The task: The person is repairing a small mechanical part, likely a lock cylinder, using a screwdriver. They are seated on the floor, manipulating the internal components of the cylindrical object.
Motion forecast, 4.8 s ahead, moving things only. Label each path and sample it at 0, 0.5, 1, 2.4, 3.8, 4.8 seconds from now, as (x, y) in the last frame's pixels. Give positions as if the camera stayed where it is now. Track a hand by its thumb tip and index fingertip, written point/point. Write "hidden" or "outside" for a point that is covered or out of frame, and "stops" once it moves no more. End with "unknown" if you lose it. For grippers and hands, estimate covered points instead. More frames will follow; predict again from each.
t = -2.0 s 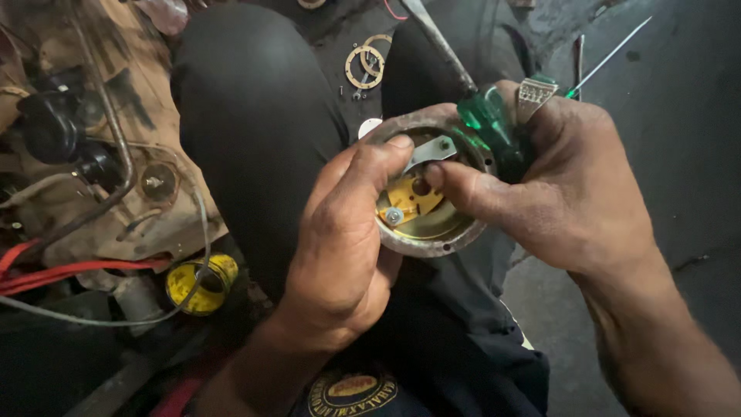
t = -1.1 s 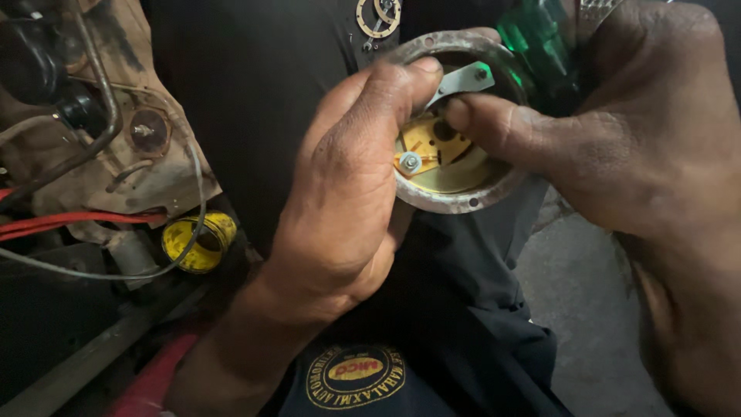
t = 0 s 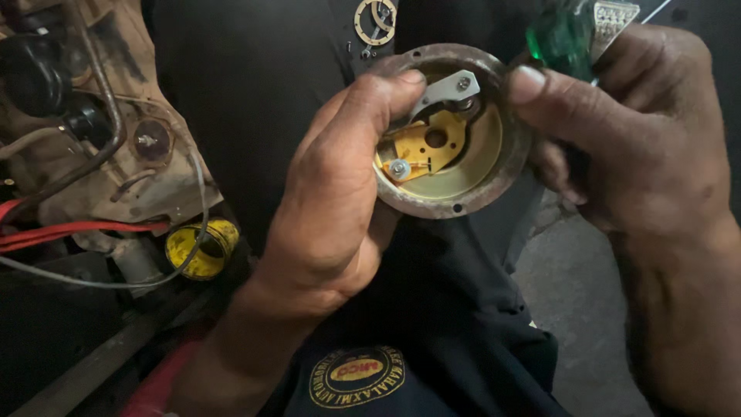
round metal housing with yellow inner plate: (447, 132) (446, 134) (446, 147) (442, 112) (501, 71) (468, 71)
large flathead screwdriver with green handle: (556, 35) (546, 18) (537, 31) (514, 15) outside (629, 88)
left hand: (387, 72)/(450, 73) (417, 79)/(469, 91) (426, 94)/(463, 95) (440, 58)/(446, 38) (499, 71)/outside (511, 83)/(472, 7)
right hand: (522, 80)/(528, 122) (521, 68)/(505, 103) (511, 95)/(497, 94) (492, 109)/(510, 102) (641, 28)/(641, 2) (525, 91)/(561, 22)

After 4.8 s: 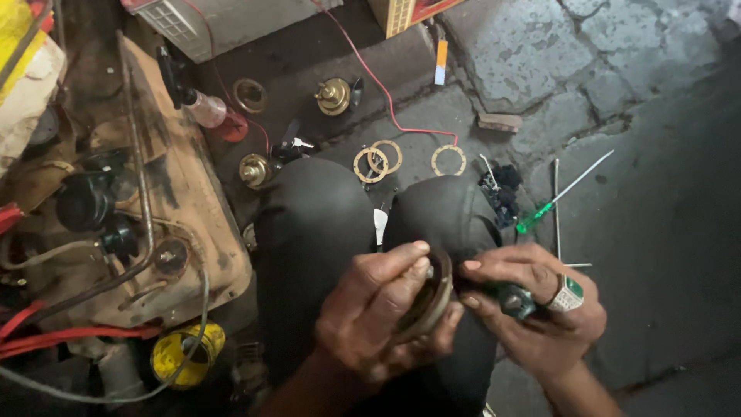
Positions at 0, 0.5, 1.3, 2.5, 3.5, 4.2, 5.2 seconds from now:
round metal housing with yellow inner plate: (424, 294) (420, 307) (421, 306) (448, 321) (405, 294) (417, 295) (408, 296)
large flathead screwdriver with green handle: (516, 302) (494, 317) (519, 323) (588, 331) (533, 336) (511, 367) (514, 360)
left hand: (449, 298)/(424, 267) (442, 320)/(404, 273) (418, 310)/(384, 267) (377, 297)/(386, 269) (417, 303)/(396, 253) (433, 290)/(414, 250) (421, 307)/(408, 253)
right hand: (462, 286)/(478, 259) (457, 310)/(473, 288) (475, 304)/(484, 275) (530, 276)/(487, 271) (535, 354)/(539, 299) (540, 394)/(547, 362) (544, 391)/(556, 372)

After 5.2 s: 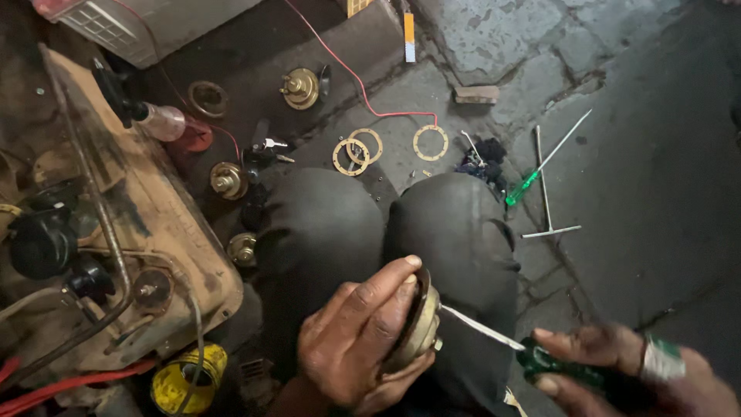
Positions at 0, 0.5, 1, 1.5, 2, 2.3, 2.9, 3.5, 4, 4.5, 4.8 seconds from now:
round metal housing with yellow inner plate: (415, 322) (414, 318) (401, 313) (378, 329) (379, 316) (391, 307) (414, 308) (410, 306) (409, 311) (413, 305) (413, 303)
large flathead screwdriver with green handle: (523, 349) (519, 344) (490, 344) (531, 354) (534, 366) (497, 363) (472, 372) (483, 376) (501, 354) (495, 360) (507, 349)
left hand: (430, 327)/(410, 276) (445, 352)/(419, 273) (425, 313)/(401, 274) (407, 325)/(369, 284) (394, 321)/(371, 284) (411, 313)/(390, 275) (425, 307)/(412, 271) (418, 311)/(408, 273) (423, 318)/(408, 280) (424, 320)/(411, 284) (426, 314)/(410, 277)
right hand: (557, 377)/(568, 357) (537, 355)/(563, 323) (508, 361)/(522, 339) (539, 342)/(530, 355) (545, 349)/(538, 361) (527, 351)/(523, 359) (499, 373)/(498, 375) (515, 376)/(514, 365) (514, 371)/(530, 347) (531, 369)/(527, 369) (526, 392)/(549, 357)

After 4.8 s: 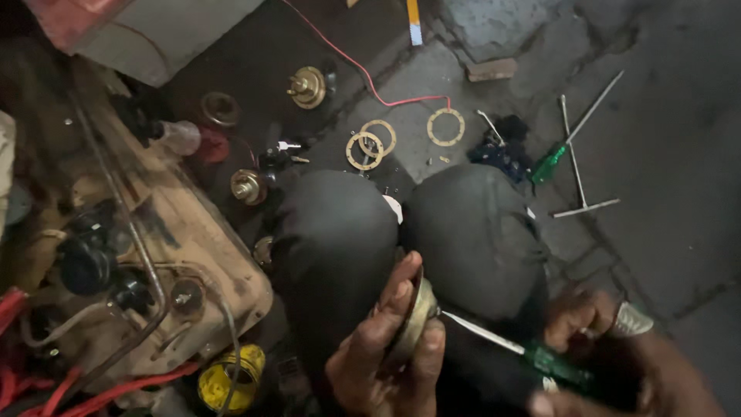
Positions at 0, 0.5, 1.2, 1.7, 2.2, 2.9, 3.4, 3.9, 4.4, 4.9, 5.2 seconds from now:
round metal housing with yellow inner plate: (412, 315) (413, 318) (419, 324) (413, 330) (402, 337) (400, 343) (423, 331) (440, 337) (439, 326) (424, 320) (423, 315)
large flathead screwdriver with green handle: (524, 352) (516, 356) (522, 349) (523, 344) (536, 357) (494, 352) (519, 340) (524, 335) (538, 289) (562, 324) (517, 326)
left hand: (428, 325)/(407, 288) (423, 327)/(411, 293) (431, 330)/(417, 291) (446, 327)/(407, 297) (435, 346)/(379, 298) (412, 366)/(357, 296) (440, 363)/(380, 287) (438, 345)/(399, 295) (460, 357)/(413, 322) (447, 310)/(413, 282) (453, 303)/(420, 278)
right hand: (547, 398)/(570, 360) (530, 347)/(545, 361) (529, 378)/(537, 326) (541, 369)/(546, 340) (478, 325)/(444, 308) (466, 343)/(426, 297) (478, 311)/(443, 285) (475, 307)/(442, 287) (477, 309)/(456, 275) (554, 339)/(559, 299) (523, 347)/(534, 294)

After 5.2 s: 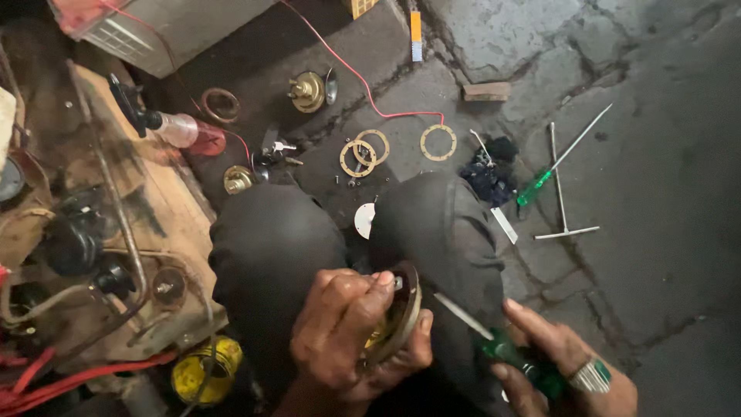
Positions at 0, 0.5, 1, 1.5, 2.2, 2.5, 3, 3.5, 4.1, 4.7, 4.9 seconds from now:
round metal housing with yellow inner plate: (391, 315) (396, 315) (399, 315) (400, 313) (398, 316) (406, 315) (305, 333) (323, 330) (360, 325) (342, 319) (339, 320)
large flathead screwdriver with green handle: (492, 338) (478, 345) (481, 345) (484, 341) (487, 348) (493, 347) hidden hidden (469, 373) (502, 394) (510, 388)
left hand: (422, 307)/(393, 279) (430, 309)/(397, 276) (428, 308)/(398, 275) (426, 308)/(399, 275) (430, 313)/(400, 276) (433, 311)/(400, 277) (363, 244)/(343, 217) (365, 222)/(346, 194) (424, 365)/(364, 291) (382, 328)/(342, 289) (378, 325)/(331, 287)
right hand: (497, 360)/(512, 308) (482, 361)/(503, 341) (490, 359)/(505, 346) (515, 367)/(496, 341) (498, 377)/(496, 333) (507, 375)/(517, 321) (518, 353)/(538, 338) (516, 361)/(533, 345) (492, 364)/(500, 346) (532, 390)/(538, 371) (537, 393)/(541, 375)

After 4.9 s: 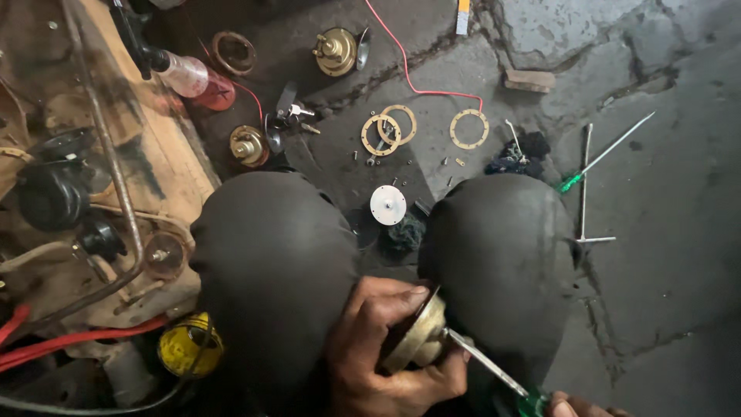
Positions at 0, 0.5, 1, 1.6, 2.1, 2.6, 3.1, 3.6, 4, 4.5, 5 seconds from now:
round metal housing with yellow inner plate: (417, 334) (419, 337) (421, 335) (424, 342) (425, 340) (425, 336) (462, 348) (452, 355) (453, 354) (475, 362) (468, 375)
large flathead screwdriver with green handle: (520, 392) (533, 398) (548, 399) (564, 392) (555, 389) (641, 386) (577, 373) (534, 344) (522, 334) (532, 324) (532, 347)
left hand: (457, 341)/(416, 296) (459, 337)/(413, 294) (464, 346)/(424, 304) (469, 344)/(427, 306) (469, 346)/(431, 303) (475, 364)/(411, 294) (475, 366)/(411, 310) (474, 370)/(414, 306) (472, 368)/(433, 312) (481, 365)/(451, 318) (460, 380)/(458, 346)
right hand: (548, 399)/(552, 380) (556, 405)/(557, 385) (575, 405)/(575, 385) (594, 404)/(595, 356) (596, 412)/(576, 386) (638, 375)/(636, 342) (520, 340)/(531, 326) (516, 359)/(511, 333) (516, 358)/(521, 327) (523, 359)/(524, 329) (518, 361)/(519, 335)

